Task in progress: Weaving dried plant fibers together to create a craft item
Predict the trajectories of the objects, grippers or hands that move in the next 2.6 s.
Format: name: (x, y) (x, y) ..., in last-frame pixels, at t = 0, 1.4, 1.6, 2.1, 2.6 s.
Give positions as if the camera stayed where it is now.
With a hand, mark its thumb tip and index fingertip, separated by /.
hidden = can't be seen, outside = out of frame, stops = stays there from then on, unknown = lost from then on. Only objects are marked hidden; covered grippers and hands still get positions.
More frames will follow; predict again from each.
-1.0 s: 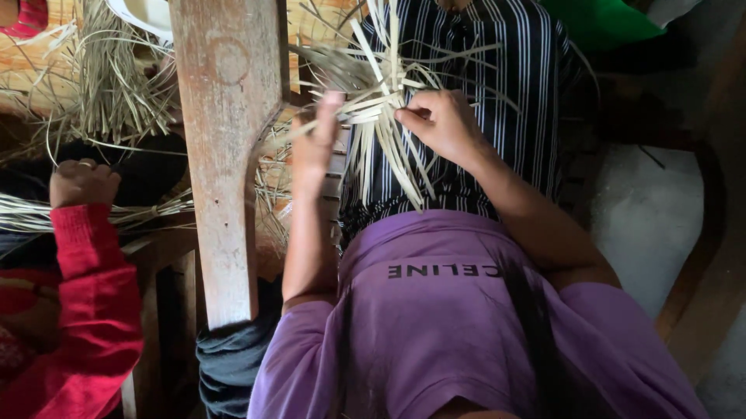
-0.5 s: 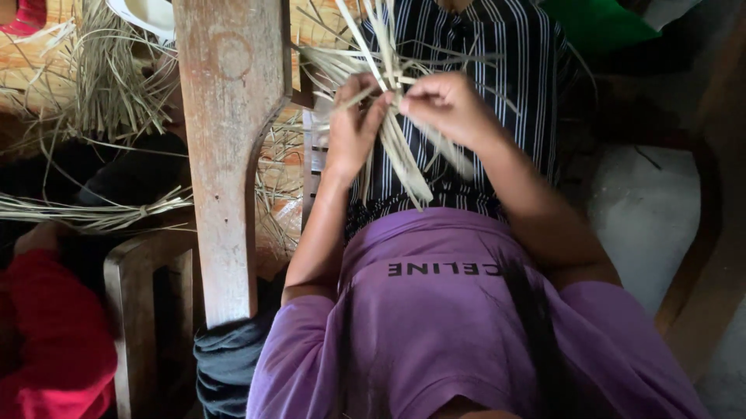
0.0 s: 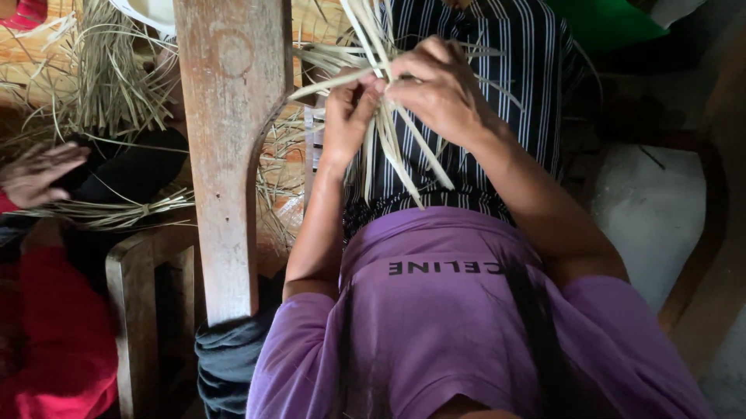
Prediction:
partly woven piece of pale dried fiber strips: (384, 81) (396, 94) stops
left hand: (383, 86)/(385, 92) (388, 107)/(393, 104) (391, 107)/(394, 106) (412, 125)/(404, 119) (391, 95)/(403, 100)
right hand: (382, 97)/(392, 93) (400, 120)/(397, 114) (395, 115)/(405, 105) (392, 85)/(407, 85) (388, 68)/(393, 74)

